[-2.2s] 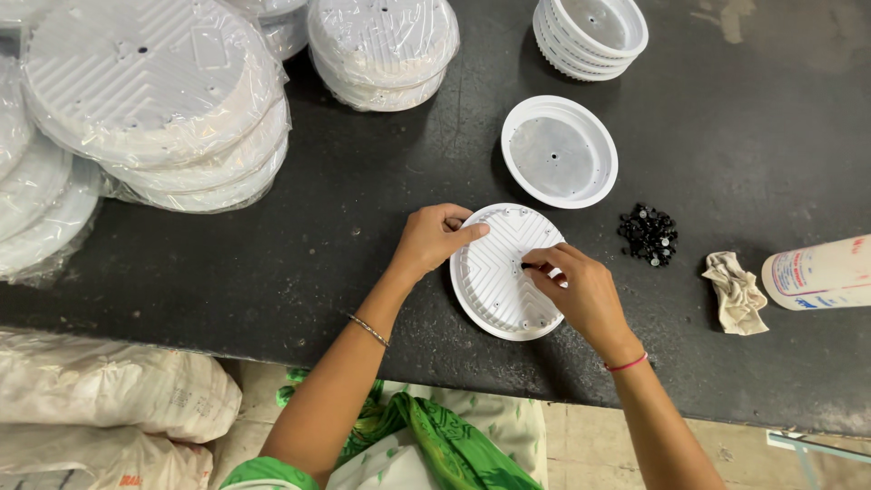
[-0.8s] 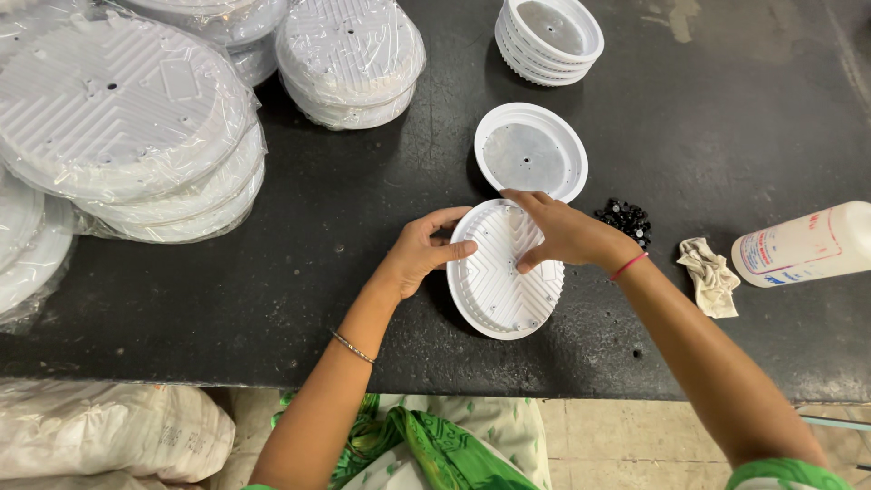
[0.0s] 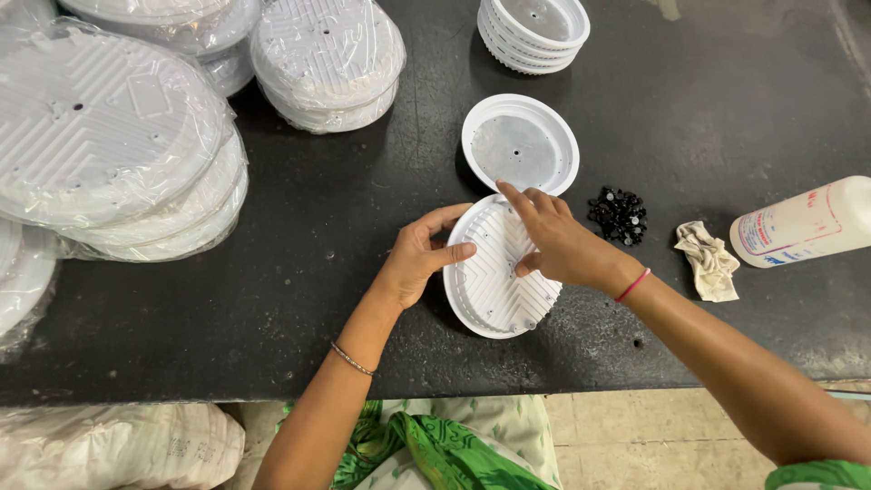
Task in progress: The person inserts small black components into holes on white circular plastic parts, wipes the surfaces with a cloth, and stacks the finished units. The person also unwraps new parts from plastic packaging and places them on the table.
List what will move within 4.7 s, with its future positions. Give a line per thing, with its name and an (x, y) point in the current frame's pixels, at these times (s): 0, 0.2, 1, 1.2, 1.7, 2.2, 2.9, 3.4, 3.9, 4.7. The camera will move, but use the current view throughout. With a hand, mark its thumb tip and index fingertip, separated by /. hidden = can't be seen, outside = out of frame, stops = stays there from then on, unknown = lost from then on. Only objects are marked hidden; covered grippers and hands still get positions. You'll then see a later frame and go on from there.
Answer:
white round plastic housing: (502, 265) (503, 265) (504, 266) (518, 280) (607, 130) outside outside stops
white round plastic housing: (520, 146) (520, 146) (520, 146) (520, 146) (520, 146) (520, 146) (520, 146) (520, 146) (515, 138) (468, 248)
small black grommet: hidden hidden (513, 266) (518, 288) hidden hidden hidden hidden hidden hidden
stained off-white cloth: (708, 260) (708, 260) (708, 260) (708, 260) (708, 260) (708, 260) (708, 260) (708, 260) (708, 260) (687, 238)
left hand: (476, 251)/(476, 210) (475, 251)/(477, 210) (468, 248)/(470, 210) (470, 262)/(478, 217) (420, 154)/(420, 143) (411, 142)/(411, 137) (416, 143)/(419, 141) (413, 143)/(417, 141) (418, 145)/(422, 143) (441, 196)/(452, 182)
right hand: (521, 278)/(503, 181) (521, 278)/(509, 180) (521, 278)/(517, 184) (556, 255)/(542, 216) (659, 152)/(651, 130) (559, 18)/(558, 3) (541, 35)/(528, 20) (524, 172)/(523, 146) (532, 192)/(522, 178) (677, 251)/(690, 231)

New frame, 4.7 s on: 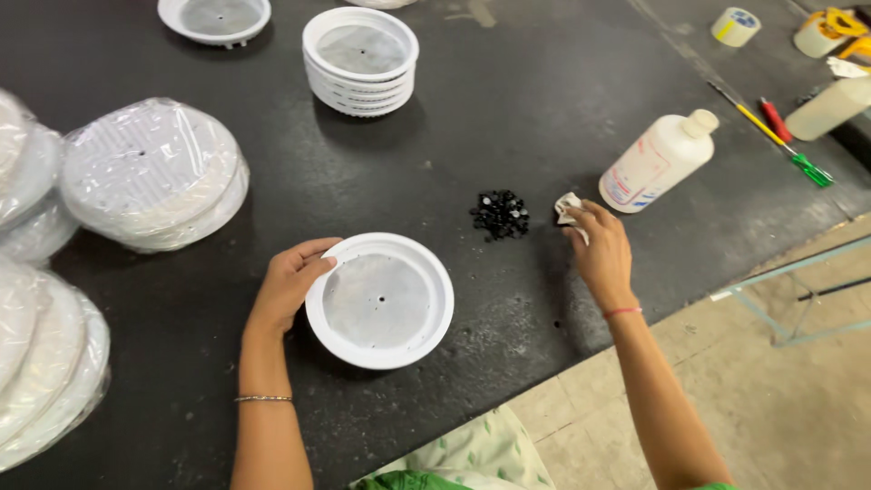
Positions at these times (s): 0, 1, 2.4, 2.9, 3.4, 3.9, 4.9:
white round plastic housing: (380, 299) (380, 305) (385, 300) (385, 300) (385, 300) (385, 300) (387, 322)
stained off-white cloth: (570, 212) (691, 99) (639, 195) (632, 210) (623, 228) (614, 248) (425, 261)
white plastic bottle: (656, 162) (651, 166) (724, 147) (673, 141) (608, 213) stops
left hand: (333, 261)/(341, 243) (338, 265)/(338, 246) (349, 274)/(335, 236) (327, 263)/(312, 233) (320, 264)/(309, 267) (288, 248)/(292, 257) (421, 318)/(405, 287)
right hand: (563, 229)/(565, 208) (683, 119)/(695, 105) (671, 173)/(666, 153) (709, 121)/(707, 97) (639, 172)/(629, 155) (623, 232)/(609, 223) (452, 273)/(436, 258)

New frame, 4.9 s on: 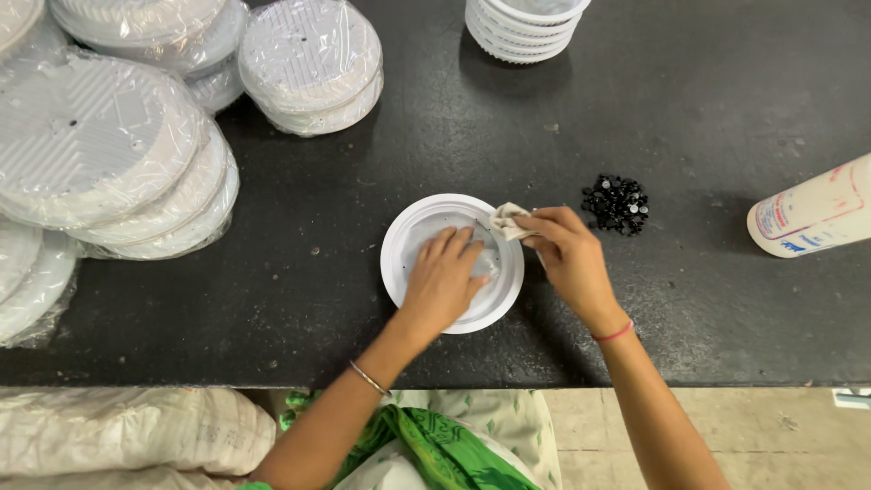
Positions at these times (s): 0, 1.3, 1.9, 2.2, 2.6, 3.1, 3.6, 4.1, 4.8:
white round plastic housing: (452, 263) (447, 260) (450, 263) (451, 263) (454, 262) (463, 256) (461, 276) (474, 268) (462, 271)
stained off-white cloth: (509, 222) (506, 263) (499, 234) (479, 316) (498, 202) (361, 274) (385, 272) (390, 328) (649, 291)
left hand: (485, 274)/(480, 239) (465, 276)/(470, 219) (468, 275)/(467, 220) (477, 269)/(462, 217) (486, 280)/(486, 244) (498, 286)/(501, 250) (386, 244)/(386, 241) (423, 232)/(432, 211) (424, 270)/(425, 243)
right hand: (532, 241)/(520, 220) (528, 274)/(512, 259) (523, 252)/(510, 242) (496, 340)/(488, 325) (514, 226)/(505, 211) (400, 273)/(367, 272) (390, 275)/(374, 265) (431, 313)/(403, 327) (667, 285)/(651, 271)

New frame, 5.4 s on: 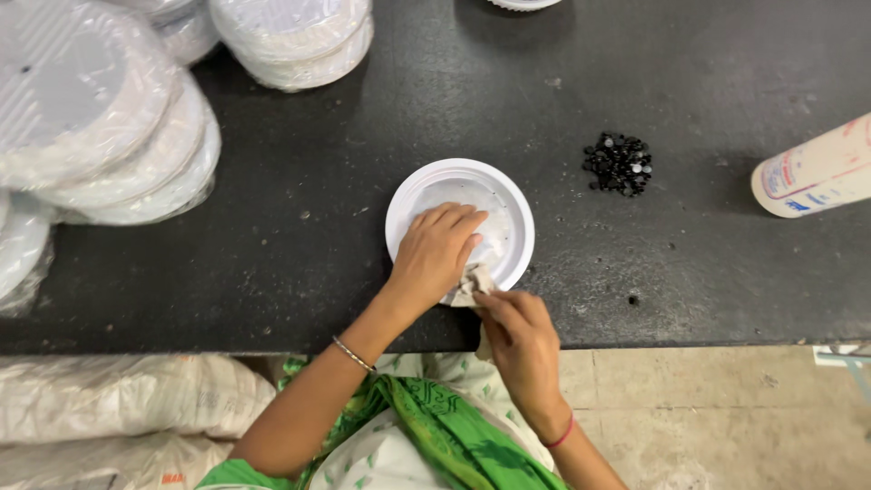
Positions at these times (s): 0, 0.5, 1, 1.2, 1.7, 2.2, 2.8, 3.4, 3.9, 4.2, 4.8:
white round plastic housing: (460, 231) (458, 231) (456, 228) (455, 229) (455, 228) (454, 229) (456, 230) (460, 230) (520, 193) (530, 157) outside
stained off-white cloth: (472, 287) (508, 234) (514, 209) (507, 233) (502, 240) (478, 275) (709, 221) (722, 202) stops
left hand: (474, 237)/(481, 216) (463, 241)/(479, 217) (461, 239)/(476, 215) (462, 241)/(476, 216) (460, 241)/(476, 217) (459, 237)/(477, 213) (407, 289)/(417, 259) (416, 279)/(429, 277) (456, 233)/(470, 234) (458, 171)/(470, 164) (406, 103)/(392, 68)
right hand: (487, 316)/(484, 297) (529, 257)/(522, 244) (533, 230)/(530, 223) (530, 257)/(517, 243) (530, 249)/(519, 232) (502, 301)/(494, 283) (713, 234)/(722, 224) (645, 212)/(649, 201) (650, 188)/(609, 191) (593, 172)/(580, 178) outside

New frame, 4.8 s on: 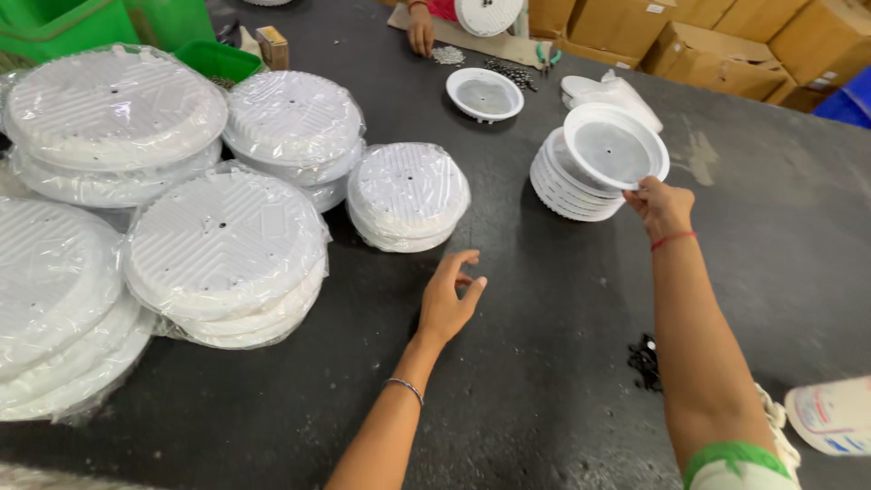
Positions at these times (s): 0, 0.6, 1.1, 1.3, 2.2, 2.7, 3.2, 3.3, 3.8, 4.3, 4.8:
white round plastic housing: (615, 146) (602, 156) stops
pair of white round plastic housings: (408, 188) (408, 188) (409, 187) (407, 187) (579, 372) (557, 382) (484, 365) (481, 370) (494, 415) (478, 418) (484, 405)
clear plastic bag: (408, 188) (408, 188) (409, 187) (407, 187) (574, 368) (557, 382) (484, 365) (481, 370) (494, 415) (478, 418) (493, 410)
left hand: (481, 282)/(475, 252) (461, 263)/(453, 249) (381, 227)/(361, 206) (383, 230)/(379, 208) (494, 303)/(493, 302) (498, 338)/(479, 300) (464, 332)/(451, 293) (446, 323)/(435, 284) (493, 394)/(485, 334) (448, 377)/(448, 369) (423, 326)/(421, 326)
right hand: (639, 173)/(638, 179) (628, 174)/(633, 187) (469, 160)/(464, 176) (458, 171)/(457, 174) (619, 381)/(635, 335) (586, 385)/(594, 333) (498, 411)/(507, 347) (494, 411)/(514, 345) (512, 402)/(511, 341) (514, 389)/(508, 383) (552, 368)/(554, 359)

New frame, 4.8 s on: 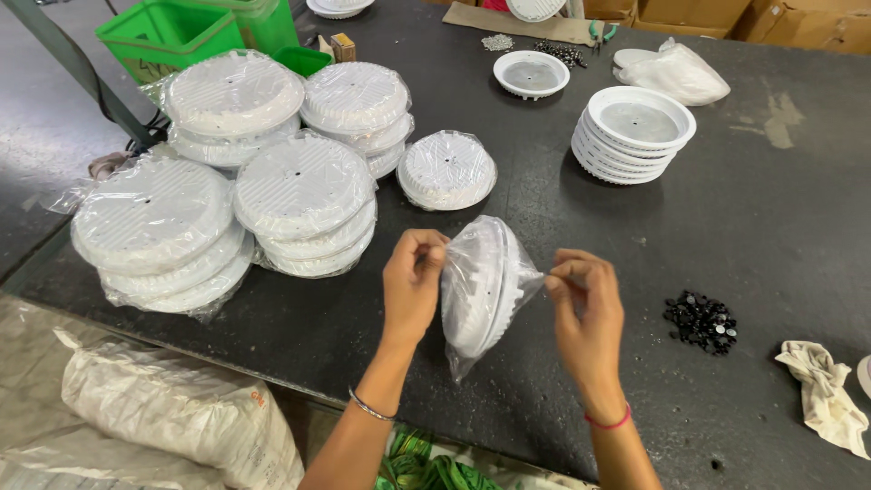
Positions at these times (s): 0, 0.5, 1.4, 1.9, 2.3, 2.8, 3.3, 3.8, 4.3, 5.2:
pair of white round plastic housings: (480, 287) (500, 311) (541, 348) (532, 348) (533, 348) (529, 347) (537, 350) (539, 348) (539, 350) (576, 285)
clear plastic bag: (487, 291) (499, 314) (555, 351) (552, 357) (549, 355) (544, 354) (552, 357) (556, 350) (556, 351) (467, 364)
left hand: (444, 244)/(443, 246) (550, 272)/(546, 269) (522, 286)/(514, 281) (494, 280)/(486, 282) (496, 287)/(493, 288) (481, 278)/(475, 280) (483, 281)/(477, 283) (482, 284)/(475, 285) (483, 280)/(475, 285) (451, 330)/(455, 314)
right hand: (551, 277)/(554, 271) (557, 324)/(556, 321) (596, 410)/(655, 324) (619, 365)/(616, 349) (605, 364)/(598, 330) (594, 392)/(590, 377) (624, 389)/(637, 383) (635, 350)/(639, 347) (610, 347)/(605, 347) (579, 353)/(607, 322)

